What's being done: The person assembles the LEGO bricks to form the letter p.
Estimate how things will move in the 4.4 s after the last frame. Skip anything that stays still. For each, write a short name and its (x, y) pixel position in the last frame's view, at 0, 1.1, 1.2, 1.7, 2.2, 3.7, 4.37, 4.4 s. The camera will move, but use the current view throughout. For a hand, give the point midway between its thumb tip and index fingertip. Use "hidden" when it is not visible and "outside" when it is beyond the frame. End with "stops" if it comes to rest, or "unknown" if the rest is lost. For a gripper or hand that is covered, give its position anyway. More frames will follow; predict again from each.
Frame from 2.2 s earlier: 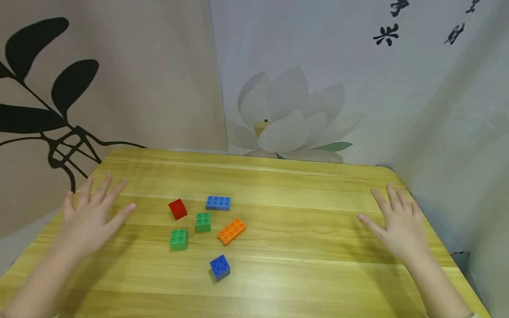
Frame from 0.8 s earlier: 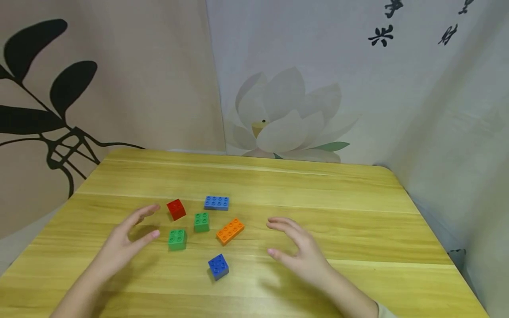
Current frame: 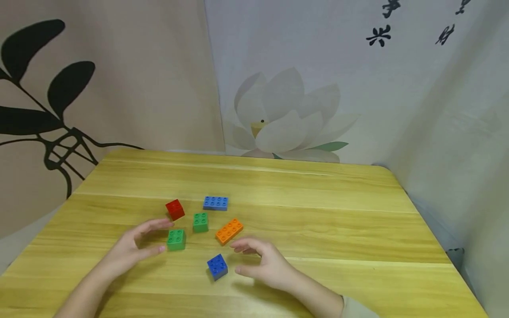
green square LEGO brick: (177, 239) (177, 240) (177, 240) (178, 240) (182, 240) (237, 257) (262, 250) (263, 250)
dark blue square LEGO brick: (217, 267) (218, 268) (218, 268) (219, 267) (230, 258) (276, 240) (290, 234) (290, 234)
left hand: (164, 232) (171, 237) (171, 237) (172, 238) (176, 237) (232, 255) (256, 250) (257, 249)
right hand: (228, 257) (215, 264) (215, 264) (216, 262) (227, 255) (275, 240) (290, 233) (290, 233)

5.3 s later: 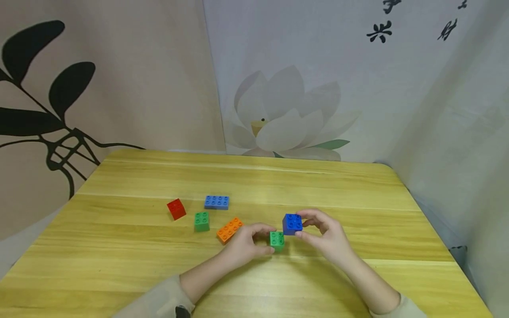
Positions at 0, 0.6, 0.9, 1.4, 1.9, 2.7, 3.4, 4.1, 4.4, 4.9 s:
dark blue square LEGO brick: (292, 224) (284, 226) (283, 228) (281, 230) stops
right hand: (292, 224) (282, 225) (281, 226) (279, 229) stops

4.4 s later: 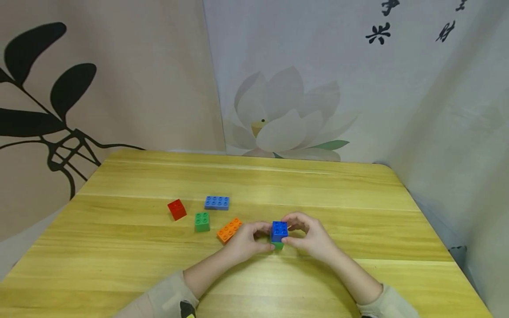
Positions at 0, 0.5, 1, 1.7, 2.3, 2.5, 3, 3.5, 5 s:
orange rectangular LEGO brick: (229, 230) (229, 230) (229, 230) (229, 230) (231, 230) (231, 230) (232, 230) (236, 228) (265, 221)
left hand: (272, 239) (266, 234) (246, 230) (229, 230) (226, 231) (226, 231) (226, 232) (229, 230) (257, 221)

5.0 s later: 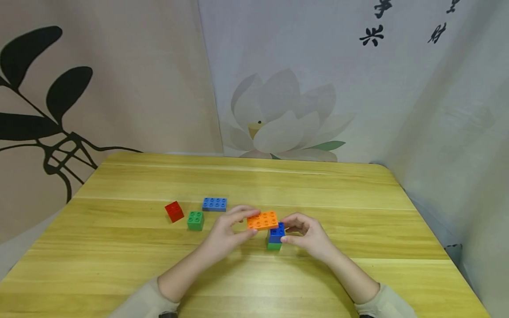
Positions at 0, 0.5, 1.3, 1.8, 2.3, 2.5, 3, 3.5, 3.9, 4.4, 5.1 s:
orange rectangular LEGO brick: (262, 221) (274, 221) (283, 224) stops
left hand: (255, 222) (265, 221) (275, 224) stops

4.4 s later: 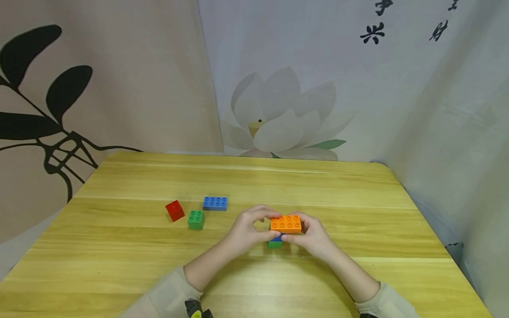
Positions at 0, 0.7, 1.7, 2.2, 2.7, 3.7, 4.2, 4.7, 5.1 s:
left hand: (277, 225) (277, 225) (277, 227) (277, 226) (277, 226) (248, 221) (229, 221) (208, 214) (186, 208)

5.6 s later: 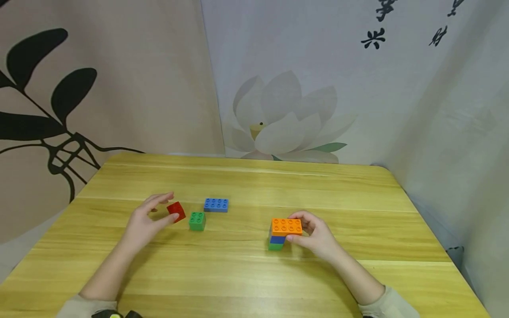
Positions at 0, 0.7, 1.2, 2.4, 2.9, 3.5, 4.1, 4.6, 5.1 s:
red square LEGO brick: (177, 212) (177, 212) (176, 212) (177, 205) (194, 205) (220, 207) (243, 207) (259, 209) (273, 211)
left hand: (172, 203) (169, 207) (170, 209) (171, 202) (188, 202) (214, 204) (238, 204) (256, 206) (269, 208)

